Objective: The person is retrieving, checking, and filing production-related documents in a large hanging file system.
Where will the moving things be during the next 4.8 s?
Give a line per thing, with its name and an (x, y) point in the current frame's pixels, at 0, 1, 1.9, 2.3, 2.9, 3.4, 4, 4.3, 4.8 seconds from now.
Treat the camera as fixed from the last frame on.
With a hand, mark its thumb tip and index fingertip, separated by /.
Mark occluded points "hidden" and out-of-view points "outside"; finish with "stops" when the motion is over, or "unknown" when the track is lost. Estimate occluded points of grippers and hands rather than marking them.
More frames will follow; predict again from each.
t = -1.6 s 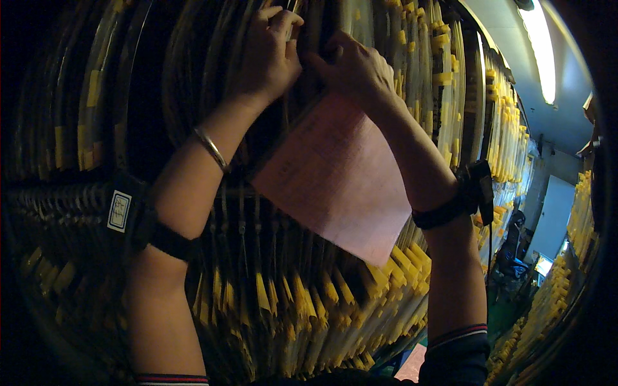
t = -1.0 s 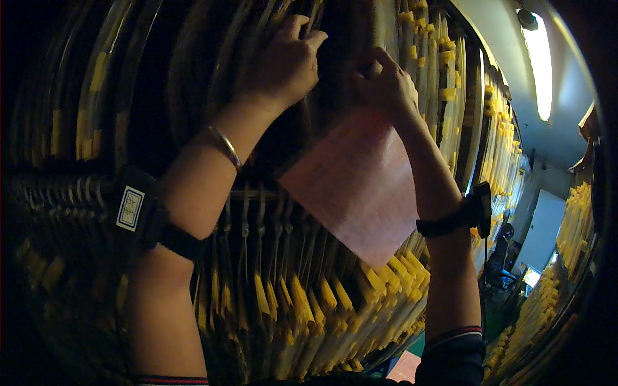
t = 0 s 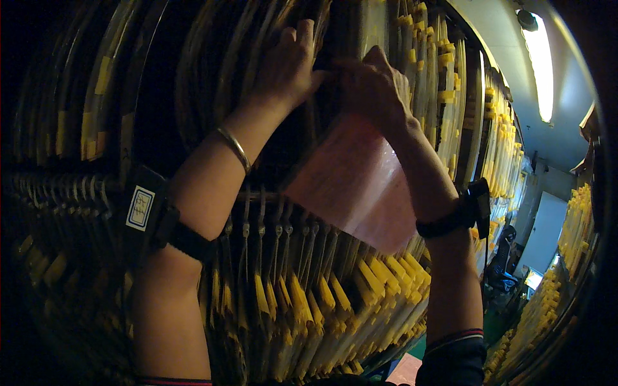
pink form in clear sleeve: (357, 183) (361, 180) (364, 182) (359, 183) (348, 183) (351, 189) (355, 189) (361, 189) (368, 194)
left hand: (324, 70)/(311, 28) (334, 72)/(312, 58) (320, 86)/(303, 60) (315, 88)/(301, 60) (279, 53)/(287, 33) (292, 46)/(274, 15) (268, 45)/(283, 33) (290, 35)/outside (294, 43)/(306, 23)
right hand: (344, 73)/(340, 61) (347, 68)/(362, 69) (357, 73)/(369, 67) (357, 73)/(369, 62) (299, 72)/(306, 73) (290, 62)/(310, 72) (323, 73)/(331, 73) (334, 74)/(342, 74) (330, 70)/(330, 63)

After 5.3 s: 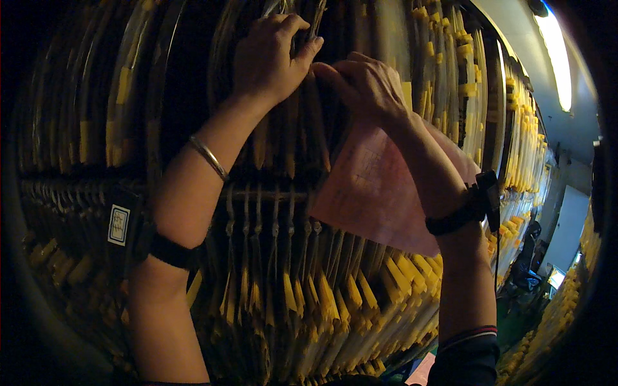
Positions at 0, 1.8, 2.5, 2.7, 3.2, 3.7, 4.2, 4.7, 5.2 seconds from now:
pink form in clear sleeve: (384, 188) (386, 191) (403, 187) (398, 190) (390, 193) (389, 193) (389, 195) (383, 192) (437, 222)
yellow-edged film sleeve 20404: hidden hidden hidden hidden hidden hidden hidden (324, 71) (377, 93)
left hand: (319, 43)/(306, 29) (303, 31)/outside (329, 32)/outside (330, 33)/(323, 3) (322, 37)/(326, 17) (304, 44)/(312, 33) (335, 49)/(326, 44) (326, 16)/(314, 19) (445, 249)/(413, 156)
right hand: (323, 73)/(336, 74) (355, 73)/(358, 78) (371, 69)/(374, 72) (368, 68)/(369, 71) (351, 69)/(343, 42) (361, 73)/(356, 66) (364, 68)/(368, 59) (346, 71)/(349, 62) (450, 78)/(445, 70)

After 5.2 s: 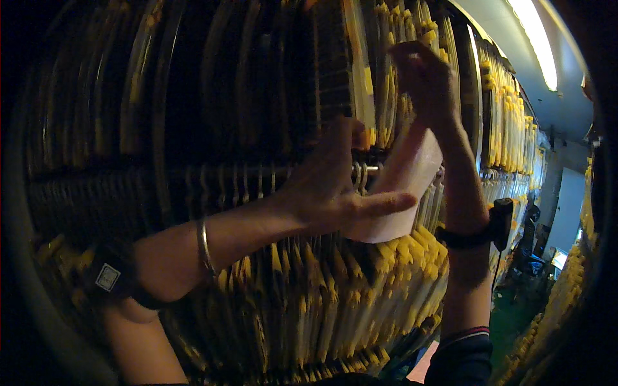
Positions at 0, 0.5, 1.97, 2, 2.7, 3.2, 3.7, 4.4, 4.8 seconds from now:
pink form in clear sleeve: (406, 183) (364, 182) outside outside outside outside outside outside outside
yellow-edged film sleeve 20404: (338, 77) (318, 60) (455, 346) (451, 349) (449, 358) (449, 358) (439, 363) stops
left hand: (402, 192)/(367, 121) (318, 182)/(316, 186) (367, 366)/(365, 366) (363, 369)/(360, 369) (368, 378)/(362, 378) (421, 373)/(417, 374) (400, 383)/(409, 382) (409, 380)/(413, 377) (412, 374)/(417, 372)
right hand: (397, 56)/(394, 51) (316, 23)/(337, 23) (445, 379)/(446, 379) (441, 380)/(442, 380) outside outside outside outside outside

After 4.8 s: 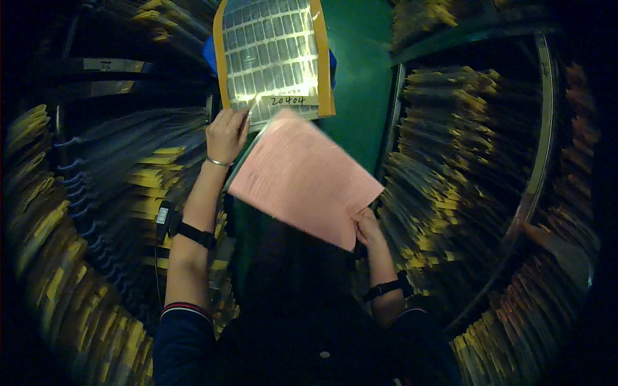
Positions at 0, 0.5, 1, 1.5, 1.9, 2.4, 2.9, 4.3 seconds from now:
pink form in clear sleeve: (304, 179) (297, 115) (337, 49) (355, 17) outside stops
yellow-edged film sleeve 20404: (273, 56) (272, 56) (341, 64) (360, 34) outside stops
stack of pink forms: hidden hidden (263, 61) (238, 106) (253, 121) (247, 110) (268, 65) outside
left hand: (247, 120)/(247, 111) (279, 166)/(282, 153) (254, 89)/(230, 93) (218, 164)/(219, 159) (221, 212)/(224, 206) (217, 202)/(217, 194) (223, 128)/(225, 138) outside
right hand: (350, 208)/(346, 206) (326, 162)/(314, 155) (378, 147)/(371, 141) (371, 110)/(364, 108) (294, 123)/(289, 130) (306, 118)/(291, 123) (323, 57)/(320, 64) outside

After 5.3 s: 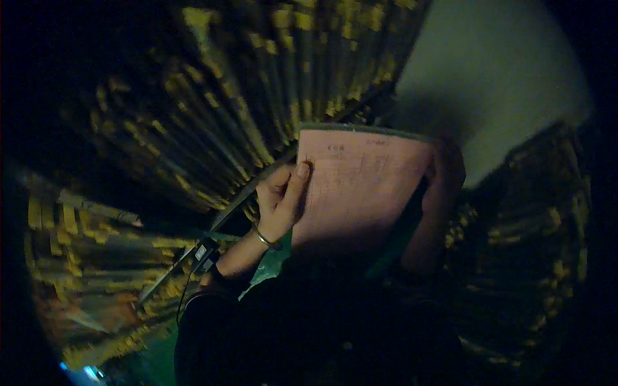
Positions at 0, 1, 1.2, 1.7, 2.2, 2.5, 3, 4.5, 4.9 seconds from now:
stack of pink forms: (357, 193) (296, 199) (282, 214) (279, 215) (279, 217) (271, 217) stops
left hand: (303, 168)/(306, 186) (265, 243)/(262, 235) (265, 226)/(257, 213) (273, 209)/(254, 196) (277, 206)/(258, 192) (258, 207)/(252, 201) (256, 204)/(245, 197) (254, 206)/(255, 196) (252, 207)/(251, 197)
right hand: (434, 150)/(437, 140) (255, 200)/(251, 196) (254, 199)/(250, 194) (256, 192)/(252, 191) (259, 191)/(253, 187) (254, 192)/(249, 182) (256, 191)/(249, 185) (258, 191)/(255, 182) (257, 193)/(247, 190)

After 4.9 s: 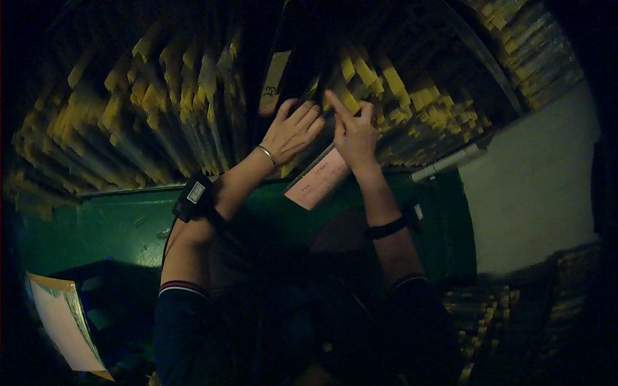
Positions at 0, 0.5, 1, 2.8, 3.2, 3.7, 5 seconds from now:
stack of pink forms: (319, 179) (321, 170) (319, 160) (326, 173) (335, 203) (327, 193) (306, 230)
yellow-edged film sleeve 23371: hidden hidden hidden (314, 113) (309, 156) (301, 153) (402, 173)
left hand: (307, 132)/(319, 117) (288, 137)/(294, 122) (287, 138)/(294, 123) (304, 131)/(306, 120) (328, 201)/(329, 179) (301, 226)/(303, 214) (276, 218)/(276, 216)
right hand: (338, 119)/(337, 95) (338, 115)/(339, 102) (330, 112)/(339, 100) (329, 119)/(328, 109) (352, 143)/(350, 135) (394, 136)/(391, 130) (485, 217)/(484, 212)

